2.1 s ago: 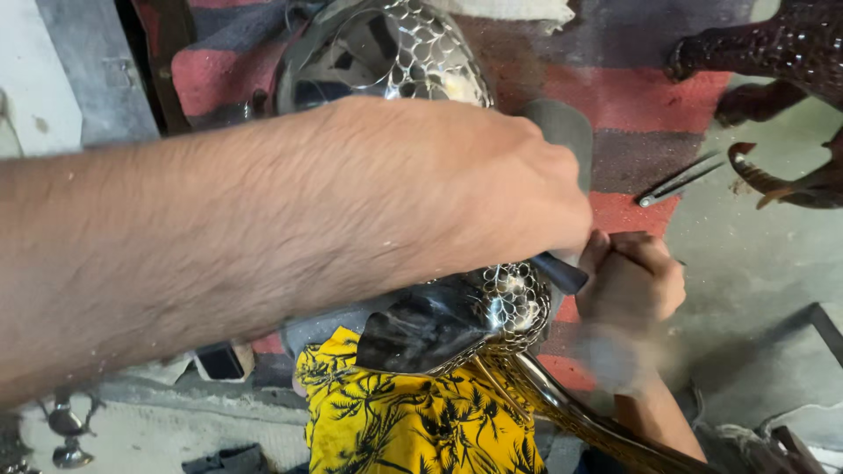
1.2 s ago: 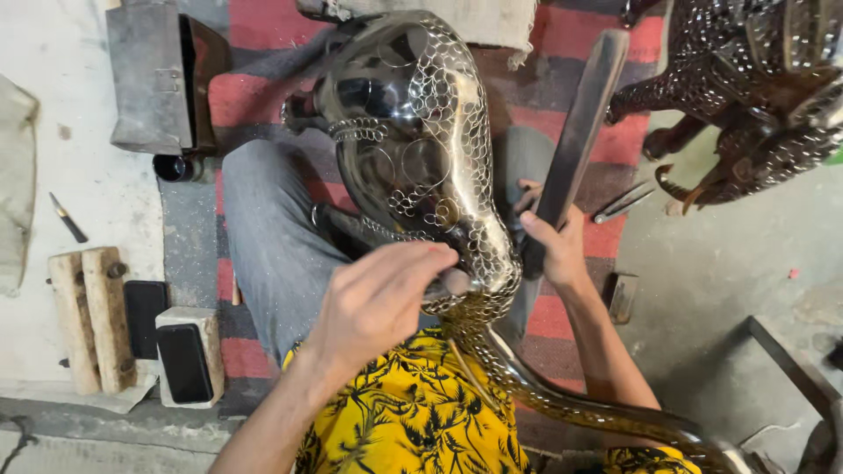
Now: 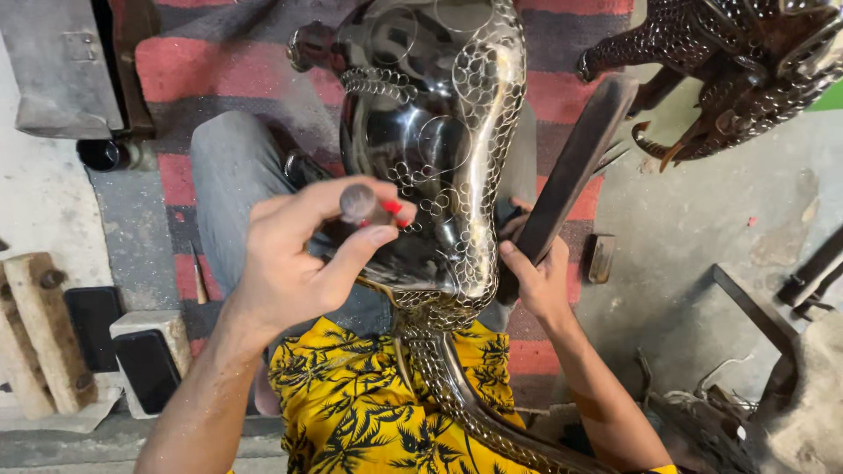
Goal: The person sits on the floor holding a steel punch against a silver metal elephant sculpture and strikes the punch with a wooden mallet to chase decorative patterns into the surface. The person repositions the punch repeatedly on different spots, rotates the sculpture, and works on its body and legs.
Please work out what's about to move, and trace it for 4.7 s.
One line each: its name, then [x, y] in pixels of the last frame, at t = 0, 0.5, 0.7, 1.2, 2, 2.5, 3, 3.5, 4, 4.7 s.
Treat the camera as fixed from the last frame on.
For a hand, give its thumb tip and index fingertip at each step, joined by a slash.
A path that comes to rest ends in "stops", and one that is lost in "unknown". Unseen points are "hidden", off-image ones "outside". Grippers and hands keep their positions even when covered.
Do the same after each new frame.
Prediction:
steel punch: [365, 208] [467, 75] [473, 68] [486, 74] [471, 91] [513, 77] [566, 72] [579, 129] [580, 168] [539, 41]
wooden mallet stick: [569, 178] [577, 131] [694, 102] [681, 60] [443, 72] [494, 79] [668, 89] [693, 160] [693, 240] [703, 102]
shiny partly patterned elephant sculpture: [428, 151] [477, 141] stops
left hand: [385, 227]/[385, 190] [472, 116]/[477, 68] [475, 108]/[476, 41] [482, 111]/[484, 63] [486, 114]/[482, 90] [505, 104]/[505, 67] [536, 100]/[568, 60] [523, 136]/[566, 123] [514, 137]/[557, 145] [510, 83]/[537, 12]
right hand: [502, 247]/[510, 244] [544, 217]/[544, 202] [616, 171]/[637, 145] [641, 125]/[645, 113] [642, 121]/[649, 114] [634, 123]/[642, 118] [644, 157]/[653, 156] [609, 184]/[617, 191] [604, 204]/[624, 208] [640, 128]/[650, 128]

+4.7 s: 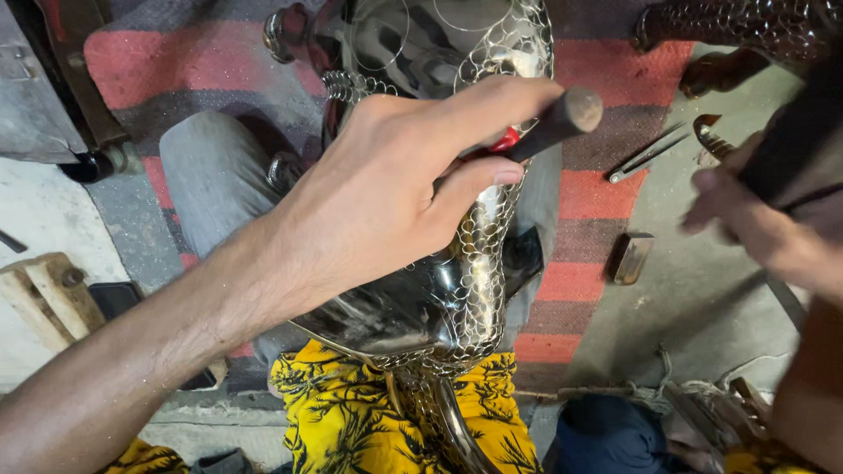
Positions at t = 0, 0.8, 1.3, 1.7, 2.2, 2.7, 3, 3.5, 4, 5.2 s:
steel punch: [549, 129] [542, 119] [517, 112] [484, 131] [540, 126] [582, 169] [588, 195] [563, 102] [574, 120] [494, 135]
wooden mallet stick: [797, 138] [566, 52] [726, 45] [433, 47] [784, 75] [785, 174] [697, 168] [779, 159] [833, 133] [622, 44]
left hand: [505, 179]/[548, 92] [513, 163]/[536, 88] [495, 167]/[504, 93] [489, 179]/[489, 129] [504, 180]/[522, 111] [518, 189]/[572, 151] [511, 193]/[589, 181] [525, 157]/[569, 61] [520, 161]/[566, 96] [479, 183]/[481, 134]
right hand: [698, 162]/[713, 159] [673, 70]/[677, 86] [674, 75]/[680, 79] [674, 75]/[679, 75] [681, 105]/[686, 97] [687, 209]/[706, 171] [624, 215]/[652, 214] [666, 211]/[703, 193] [727, 148]/[746, 149] [693, 116]/[689, 88]

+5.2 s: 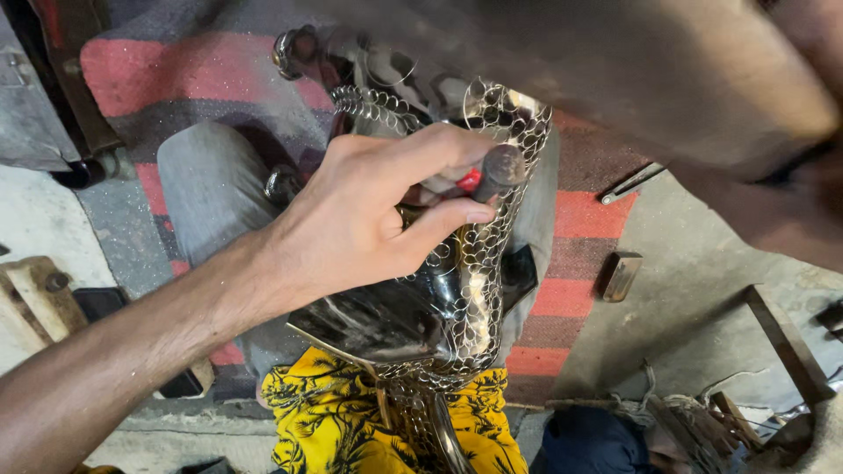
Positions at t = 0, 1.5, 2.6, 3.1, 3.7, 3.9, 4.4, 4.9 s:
steel punch: [498, 174] [528, 154] [569, 220] [569, 254] [560, 181] [567, 202] [543, 201] [489, 173]
wooden mallet stick: [619, 79] [781, 90] [760, 231] [726, 287] [746, 236] [784, 144] [655, 161] [564, 70]
left hand: [482, 220]/[485, 171] [496, 201]/[521, 124] [499, 218]/[578, 197] [492, 235]/[593, 237] [511, 208]/[573, 155] [511, 215]/[575, 174] [495, 208]/[553, 171] [469, 216]/[481, 154]
right hand: [686, 152]/[682, 124] [700, 172]/[708, 186] [658, 230]/[676, 240] [622, 270]/[641, 267] [635, 259]/[661, 249] [668, 238]/[696, 234] [660, 212]/[715, 211] [703, 165]/[725, 116]

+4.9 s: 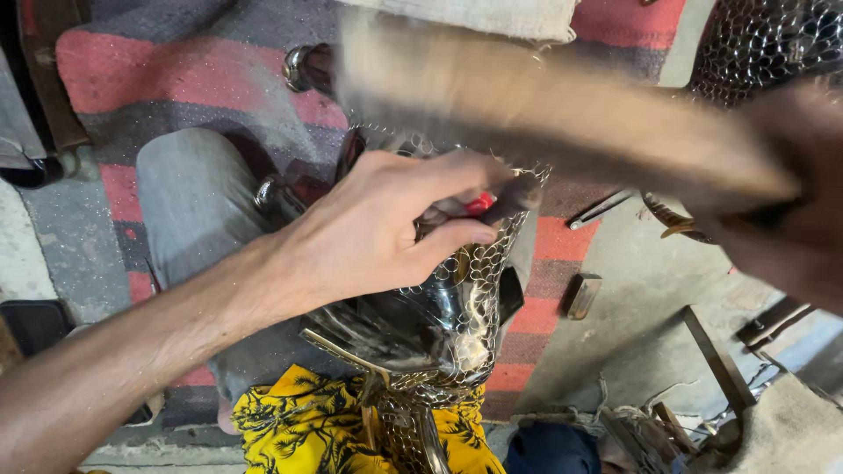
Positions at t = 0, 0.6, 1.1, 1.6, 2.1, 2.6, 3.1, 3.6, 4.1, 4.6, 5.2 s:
steel punch: [510, 201] [458, 214] [522, 199] [536, 213] [540, 261] [555, 220] [547, 236] [488, 199] [431, 200] [506, 174] [575, 201]
wooden mallet stick: [560, 112] [513, 158] [707, 110] [615, 170] [625, 261] [726, 260] [762, 194] [633, 72] [449, 148] [559, 83] [785, 168]
left hand: [489, 239]/[504, 184] [466, 242]/[473, 206] [488, 237]/[516, 181] [496, 241]/[524, 191] [498, 260]/[562, 244] [507, 241]/[567, 197] [497, 253]/[556, 215] [465, 236]/[485, 182] [443, 240]/[448, 214] [490, 221]/[492, 184] [537, 230]/[576, 183]
right hand: [674, 203]/[693, 164] [677, 187]/[670, 141] [695, 222]/[714, 179] [677, 220]/[711, 210] [625, 266]/[657, 251] [611, 291]/[643, 280] [644, 251]/[664, 257] [653, 177]/[705, 149] [635, 189]/[621, 107] [651, 229]/[662, 167] [675, 224]/[714, 204]

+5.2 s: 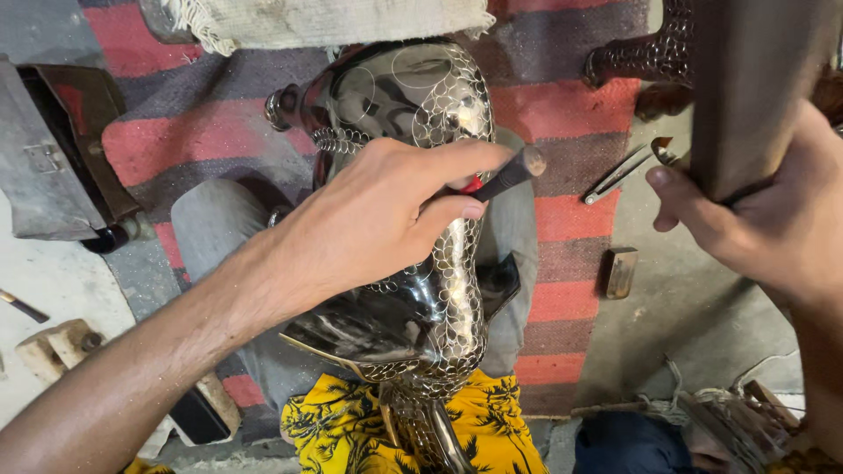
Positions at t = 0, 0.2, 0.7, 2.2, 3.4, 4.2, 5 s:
steel punch: [508, 175] [497, 175] [450, 183] [459, 186] [425, 199] [458, 213] [492, 193]
wooden mallet stick: [751, 92] [616, 87] [488, 122] [514, 131] [530, 68] [455, 158] [685, 148]
left hand: [479, 211]/[506, 158] [472, 205]/[495, 157] [451, 219]/[444, 177] [450, 220]/[450, 177] [424, 234]/[426, 195] [441, 238]/[447, 191] [459, 232]/[497, 172]
right hand: [648, 177]/[685, 148] [628, 173]/[675, 135] [646, 155]/[635, 100] [649, 170]/[651, 126] [590, 161]/[583, 123] [589, 170]/[592, 130] [594, 236]/[609, 214]

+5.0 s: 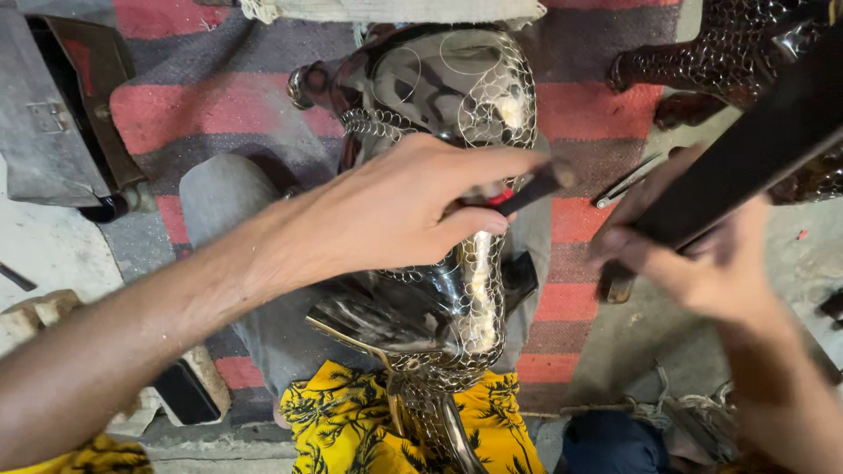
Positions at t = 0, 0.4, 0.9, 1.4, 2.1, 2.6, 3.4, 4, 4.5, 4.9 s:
steel punch: [535, 188] [553, 240] [530, 229] [469, 198] [416, 207] [536, 179] [566, 240] [516, 189] [483, 188] [480, 198]
wooden mallet stick: [731, 158] [736, 207] [612, 206] [483, 138] [347, 138] [760, 168] [673, 242] [547, 125] [515, 89] [500, 146]
left hand: [497, 226]/[542, 168] [508, 253]/[571, 221] [494, 235]/[560, 211] [462, 228]/[469, 193] [442, 243]/[443, 217] [503, 217]/[547, 156] [522, 246]/[598, 218] [492, 220]/[513, 172] [478, 225]/[480, 161] [477, 220]/[470, 177]
right hand: [627, 239]/[644, 219] [629, 247]/[645, 253] [626, 244]/[662, 240] [630, 161]/[642, 94] [574, 170]/[551, 89] [639, 241]/[675, 201] [612, 253]/[621, 262] [653, 185]/[680, 139] [642, 160]/[669, 113] [645, 169]/[666, 131]

